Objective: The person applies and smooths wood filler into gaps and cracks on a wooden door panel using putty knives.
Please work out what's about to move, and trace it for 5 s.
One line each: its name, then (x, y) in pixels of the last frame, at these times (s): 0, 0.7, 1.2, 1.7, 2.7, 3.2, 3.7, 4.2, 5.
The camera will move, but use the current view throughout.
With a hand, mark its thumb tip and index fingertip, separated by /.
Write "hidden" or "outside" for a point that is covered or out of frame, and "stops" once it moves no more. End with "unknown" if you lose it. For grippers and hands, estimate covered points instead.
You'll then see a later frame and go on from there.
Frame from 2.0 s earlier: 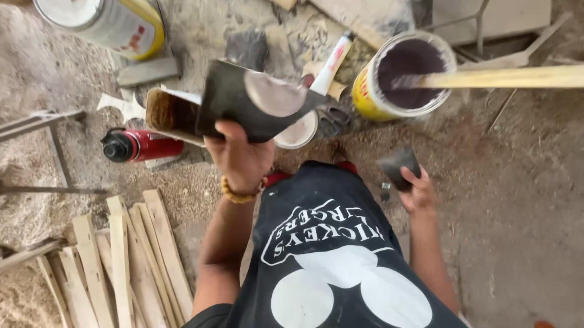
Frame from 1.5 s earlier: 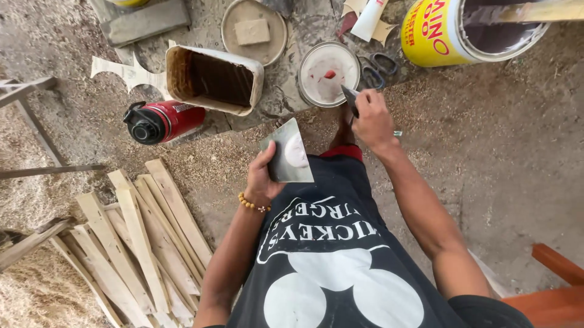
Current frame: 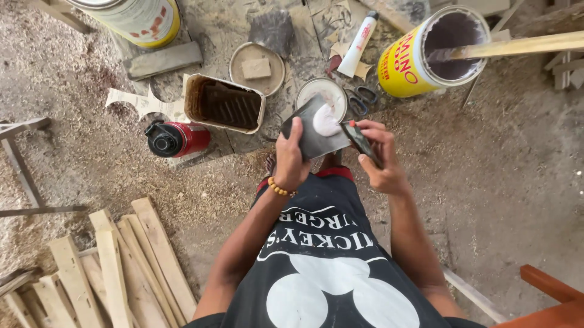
wide metal putty scraper with pink filler: (318, 128) (342, 147) (366, 146) (477, 193) outside outside outside outside outside
smaller dark metal putty scraper: (361, 143) (382, 139) (390, 168) (510, 214) outside outside outside outside outside
left hand: (295, 119)/(306, 115) (331, 140)/(337, 123) (358, 151)/(362, 133) (481, 171)/(487, 162) outside outside outside outside outside
right hand: (361, 156)/(364, 133) (376, 160)/(376, 143) (373, 197)/(364, 175) (492, 216)/(521, 220) outside outside outside outside outside

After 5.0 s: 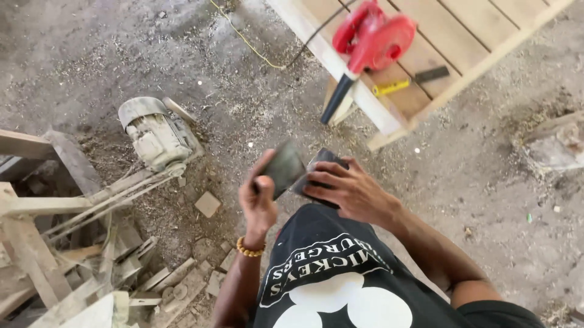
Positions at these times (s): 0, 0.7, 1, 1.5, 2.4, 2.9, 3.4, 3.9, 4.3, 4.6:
wide metal putty scraper with pink filler: (281, 169) (238, 14) outside outside outside outside outside outside outside outside
smaller dark metal putty scraper: (320, 178) (268, 6) outside outside outside outside outside outside outside outside
left hand: (263, 178)/(266, 156) (221, 1)/outside outside outside outside outside outside outside outside outside
right hand: (335, 207)/(305, 191) (281, 35)/(252, 6) outside outside outside outside outside outside outside outside

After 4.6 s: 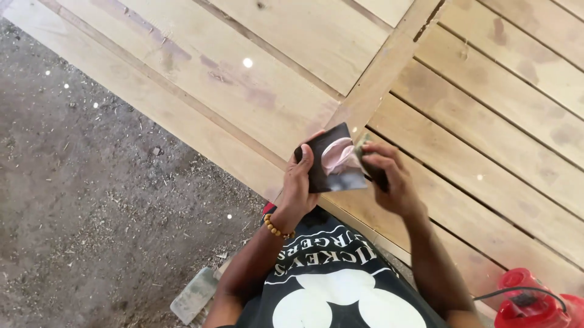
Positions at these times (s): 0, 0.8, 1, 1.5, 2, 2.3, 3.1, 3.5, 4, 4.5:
wide metal putty scraper with pink filler: (332, 159) (321, 160) (326, 174) (330, 159) (349, 153) (329, 145) (343, 150) (343, 159) stops
smaller dark metal putty scraper: (370, 162) (361, 184) (385, 164) (362, 181) (369, 169) (362, 170) (389, 154) (385, 162) (362, 177) (407, 147)
left hand: (304, 142)/(323, 130) (295, 148)/(313, 136) (304, 153)/(323, 145) (311, 148)/(327, 136) (341, 158)/(350, 138) (304, 150)/(314, 133) (320, 135)/(338, 123) (317, 138)/(341, 128) (331, 156)/(341, 133) (316, 133)/(339, 126)
right hand: (372, 173)/(370, 160) (351, 208)/(357, 190) (381, 188)/(373, 166) (364, 209)/(352, 188) (371, 196)/(351, 175) (370, 196)/(346, 179) (394, 182)/(378, 162) (395, 177)/(386, 159) (357, 199)/(339, 184) (407, 173)/(392, 148)

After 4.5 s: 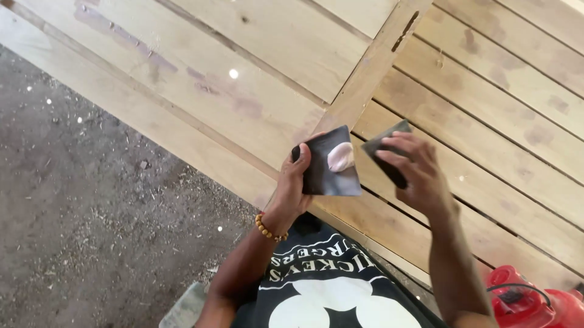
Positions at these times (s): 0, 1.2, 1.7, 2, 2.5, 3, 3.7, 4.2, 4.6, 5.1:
wide metal putty scraper with pink filler: (328, 163) (333, 150) (337, 159) (339, 152) (334, 141) (289, 120) (300, 128) (330, 104) (333, 114) (290, 109)
smaller dark metal putty scraper: (390, 152) (360, 174) (396, 152) (370, 150) (390, 124) (368, 96) (351, 88) (356, 92) (362, 99) (356, 90)
left hand: (303, 142)/(325, 134) (321, 157)/(329, 135) (313, 140)/(332, 133) (326, 145)/(336, 131) (313, 122)/(331, 119) (266, 111)/(281, 107) (279, 116)/(291, 115) (306, 96)/(321, 91) (318, 94)/(333, 100) (269, 96)/(283, 97)
right hand: (392, 177)/(376, 154) (364, 204)/(341, 182) (399, 170)/(388, 150) (387, 182)/(365, 160) (397, 139)/(384, 119) (380, 117)/(358, 102) (364, 105)/(341, 92) (357, 110)/(350, 94) (380, 121)/(352, 109) (369, 110)/(344, 97)

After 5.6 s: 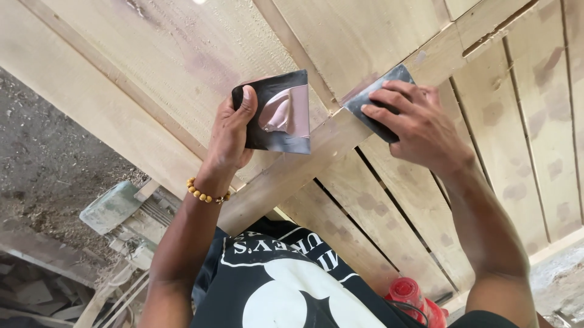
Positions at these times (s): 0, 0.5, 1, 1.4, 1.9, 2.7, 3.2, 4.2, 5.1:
wide metal putty scraper with pink filler: (274, 113) (277, 116) (305, 110) (346, 104) (370, 110) (328, 73) (320, 80) (388, 110) (389, 25)
smaller dark metal putty scraper: (384, 102) (409, 81) (397, 83) (402, 125) (415, 132) (440, 74) (435, 74) (447, 134) (468, 89)
left hand: (245, 87)/(269, 83) (250, 91)/(269, 90) (277, 84)/(297, 90) (320, 80)/(337, 86) (360, 75)/(373, 85) (306, 39)/(324, 49) (300, 50)/(314, 60) (372, 75)/(391, 80) outside
right hand: (390, 130)/(366, 109) (407, 108)/(392, 87) (398, 109)/(382, 88) (389, 144)/(389, 126) (407, 160)/(404, 145) (440, 112)/(428, 77) (435, 109)/(422, 76) (430, 170)/(445, 136) (447, 112)/(453, 88)

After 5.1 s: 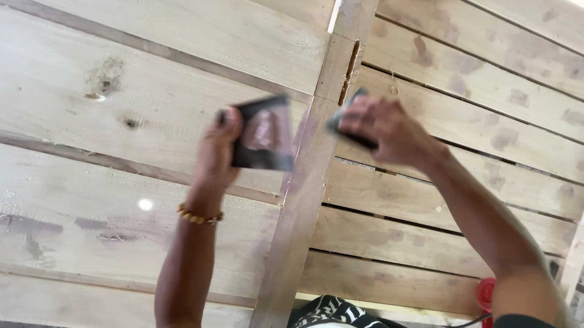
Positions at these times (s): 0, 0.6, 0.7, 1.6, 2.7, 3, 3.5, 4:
wide metal putty scraper with pink filler: (260, 134) (229, 146) (236, 146) (224, 179) (244, 166) (291, 135) (303, 136) (315, 142)
smaller dark metal putty scraper: (352, 121) (343, 59) (351, 53) (334, 51) (332, 63) (341, 95) (367, 122) (374, 122)
left hand: (231, 106)/(250, 110) (193, 127)/(218, 126) (203, 129)/(224, 130) (193, 162)/(217, 160) (213, 156)/(235, 154) (257, 127)/(276, 123) (278, 117)/(298, 107) (292, 109)/(311, 116)
right hand: (356, 141)/(340, 130) (363, 73)/(342, 56) (368, 65)/(345, 50) (357, 67)/(323, 59) (352, 84)/(318, 77) (352, 106)/(326, 97) (384, 157)/(352, 130) (394, 147)/(357, 144)

